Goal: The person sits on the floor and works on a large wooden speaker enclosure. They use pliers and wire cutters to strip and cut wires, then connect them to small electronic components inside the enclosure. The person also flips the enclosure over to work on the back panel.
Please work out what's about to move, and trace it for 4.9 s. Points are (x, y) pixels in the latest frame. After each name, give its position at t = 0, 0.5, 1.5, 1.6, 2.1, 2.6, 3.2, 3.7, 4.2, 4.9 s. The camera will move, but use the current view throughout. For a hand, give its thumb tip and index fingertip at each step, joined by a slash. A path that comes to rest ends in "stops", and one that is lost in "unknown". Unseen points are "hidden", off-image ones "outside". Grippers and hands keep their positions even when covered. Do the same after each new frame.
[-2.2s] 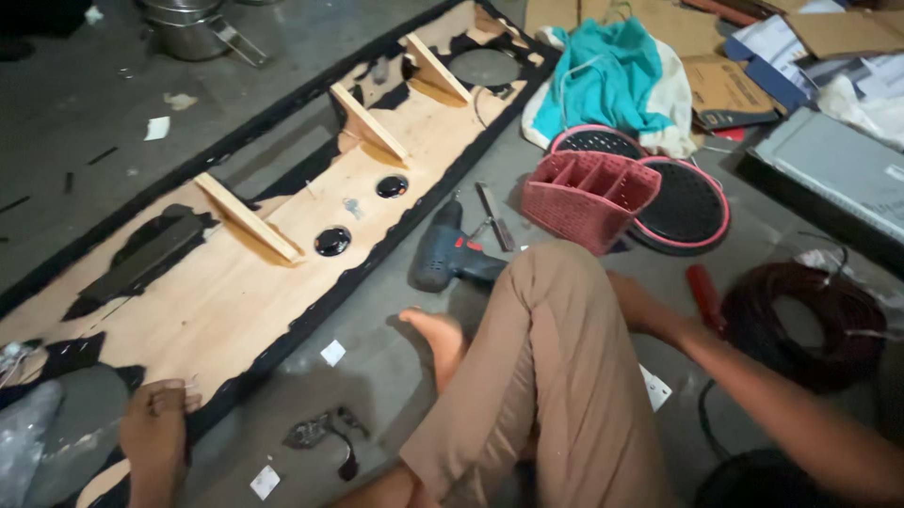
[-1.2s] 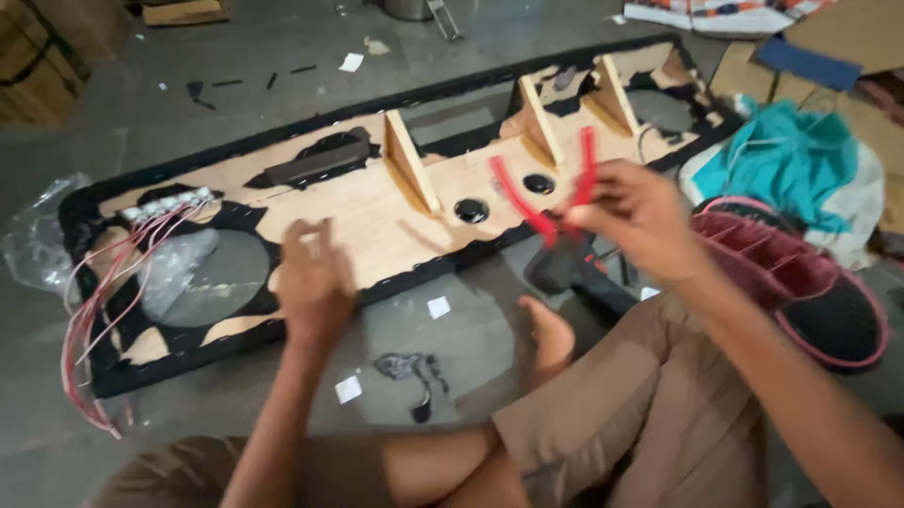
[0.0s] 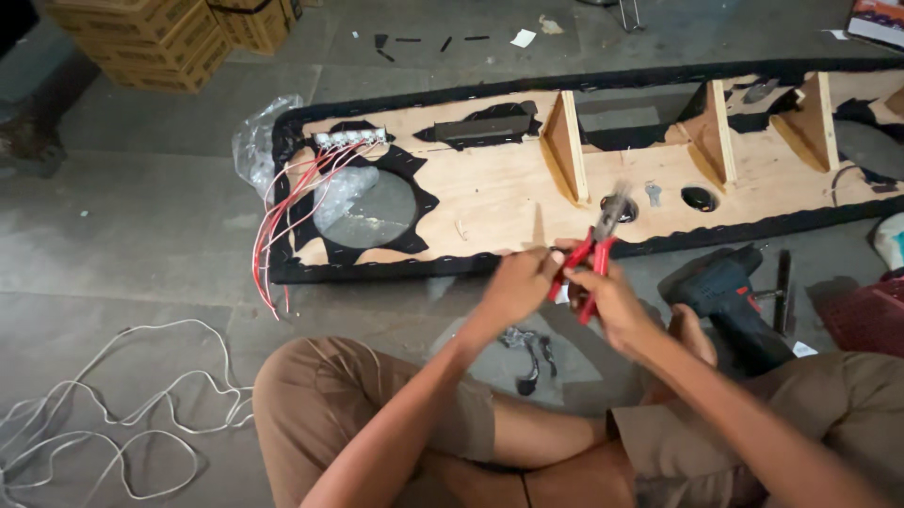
red-handled needle-nose pliers: (596, 248) (507, 252) (489, 248) stops
left hand: (546, 256)/(544, 265) (468, 233)/(467, 227) (471, 238)/(468, 238) stops
right hand: (569, 270)/(558, 245) (517, 276)/(522, 251) (483, 277)/(508, 246) (483, 277)/(507, 245) (489, 276)/(508, 242) (491, 270)/(506, 242) (480, 265)/(503, 247) (476, 257)/(496, 247) stops

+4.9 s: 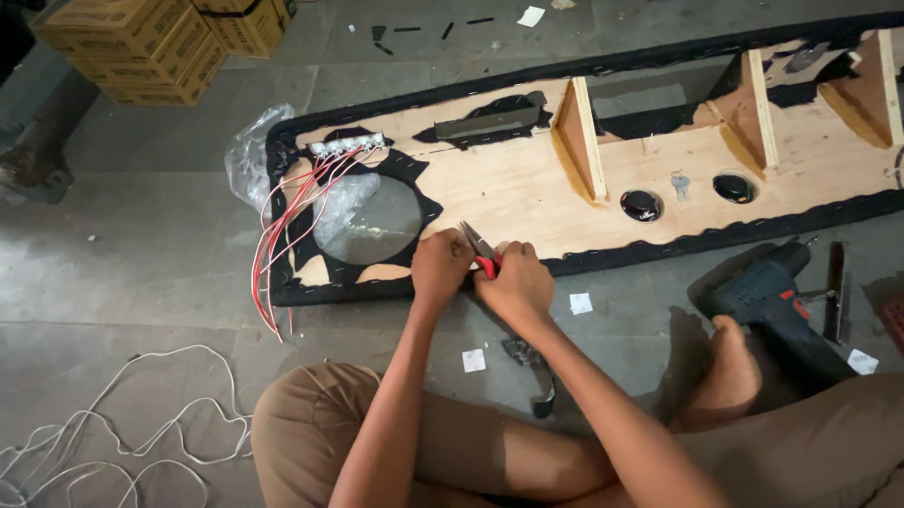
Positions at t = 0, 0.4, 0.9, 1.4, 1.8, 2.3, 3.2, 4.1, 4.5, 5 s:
red-handled needle-nose pliers: (487, 261) (523, 246) (523, 256) (499, 260) (485, 271) stops
right hand: (481, 269)/(500, 259) (510, 251)/(529, 250) (512, 262)/(521, 261) (493, 261)/(475, 255) (491, 271)/(467, 271) (490, 263)/(463, 267) (488, 259)/(462, 266) (482, 260)/(461, 273) (468, 262)/(464, 276) (463, 265)/(466, 277)

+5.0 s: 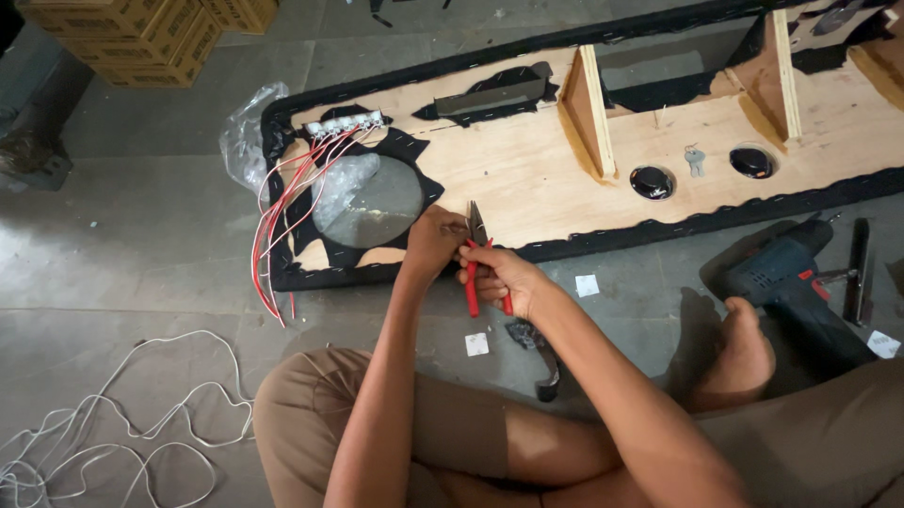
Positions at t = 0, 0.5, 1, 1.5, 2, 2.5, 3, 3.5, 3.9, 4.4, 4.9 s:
red-handled needle-nose pliers: (482, 257) (479, 256) (477, 259) (470, 267) (545, 292) (579, 306) stops
left hand: (465, 234)/(463, 225) (464, 231)/(463, 224) (463, 232)/(463, 227) (462, 235)/(461, 225) (469, 221)/(465, 226) (458, 216)/(461, 217) (462, 222)/(465, 223) (464, 222)/(466, 223) (464, 221)/(467, 223) (286, 314)/(261, 290) (309, 474)/(280, 460)
right hand: (465, 250)/(469, 262) (464, 252)/(466, 263) (463, 256)/(463, 264) (454, 268)/(455, 273) (551, 305)/(555, 296) (551, 267)/(557, 262) (511, 257)/(518, 257) stops

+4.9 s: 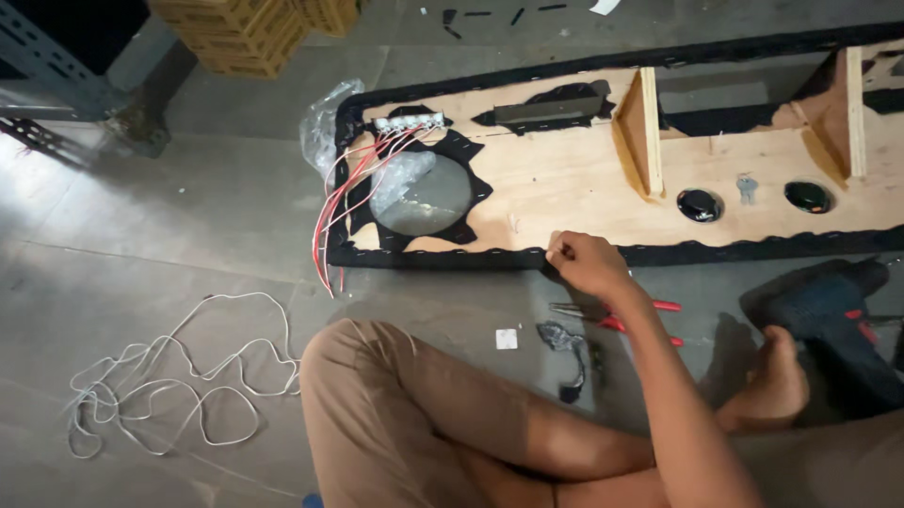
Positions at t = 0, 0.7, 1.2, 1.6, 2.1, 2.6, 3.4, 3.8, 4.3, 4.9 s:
blue-handled wire cutter: hidden (483, 234) (580, 216) (584, 224) (570, 220) (567, 222) stops
left hand: (337, 441)/(313, 425) (457, 253)/(449, 221) (495, 193)/(485, 182) (534, 227)/(527, 209) (526, 229)/(525, 225) stops
right hand: (550, 256)/(556, 256) (505, 262)/(502, 200) (558, 223)/(570, 211) (595, 250)/(590, 215) (577, 238)/(579, 212) (561, 236)/(570, 212) (566, 228)/(569, 219) (572, 227)/(573, 217) (567, 228)/(570, 211) (563, 231)/(570, 212)

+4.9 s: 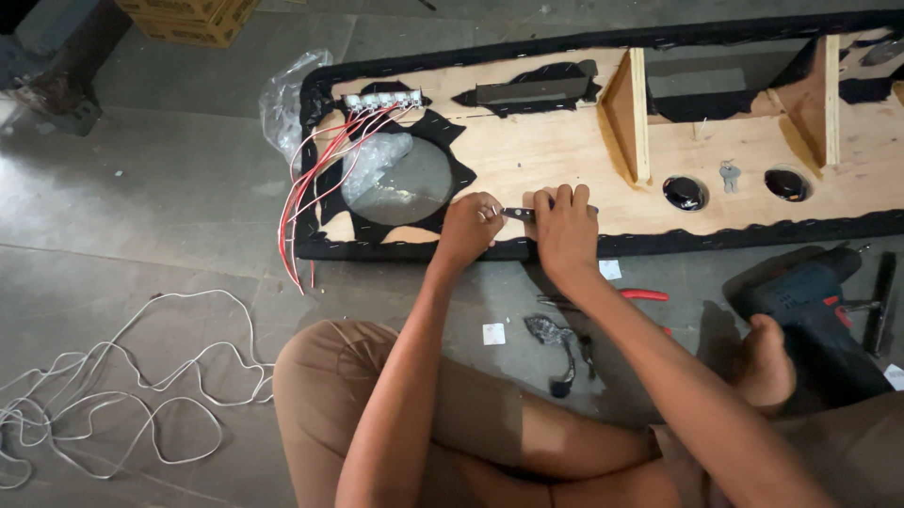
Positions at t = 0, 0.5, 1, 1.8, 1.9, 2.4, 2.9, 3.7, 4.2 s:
blue-handled wire cutter: (540, 216) (539, 218) (542, 219) (605, 165) (579, 174) (538, 213) stops
right hand: (538, 223)/(545, 202) (530, 229)/(550, 211) (539, 227)/(550, 212) (597, 168)/(599, 150) (586, 192)/(582, 161) (543, 213)/(544, 196) (542, 208)/(545, 191) (535, 215)/(549, 198) (536, 219)/(546, 202)

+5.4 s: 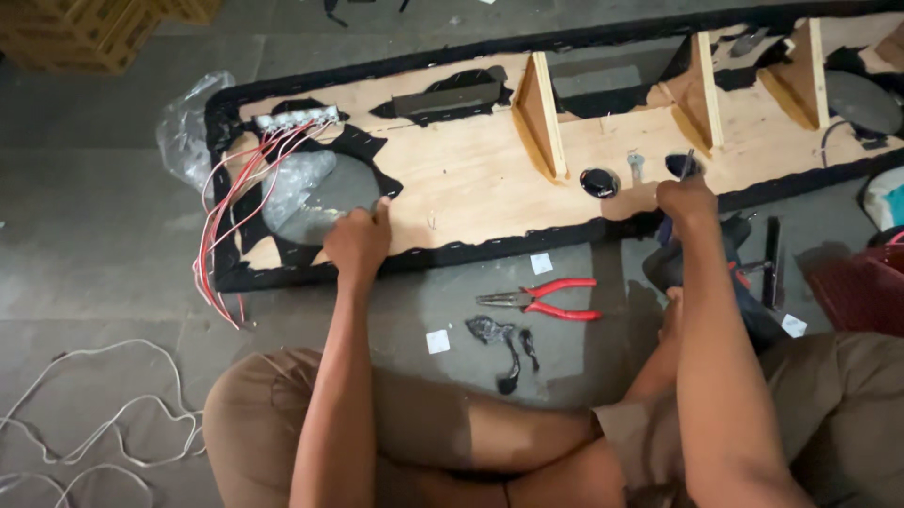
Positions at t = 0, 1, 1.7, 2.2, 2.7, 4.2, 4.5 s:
blue-handled wire cutter: (684, 186) (576, 226) (513, 269) (601, 234) (744, 181) (725, 194) (718, 193)
long wooden speaker panel with black trim: (579, 141) (440, 168) (390, 171) (408, 179) stops
left hand: (386, 202)/(367, 224) (249, 224)/(206, 233) (397, 171)/(388, 177) (468, 161)/(465, 165) (667, 201)/(672, 185) (667, 183)/(683, 171) (682, 177)/(680, 176)
right hand: (673, 192)/(682, 188) (558, 214)/(552, 211) (504, 264)/(503, 242) (587, 243)/(587, 226) (726, 196)/(722, 194) (723, 200)/(723, 182) (719, 204)/(719, 182)

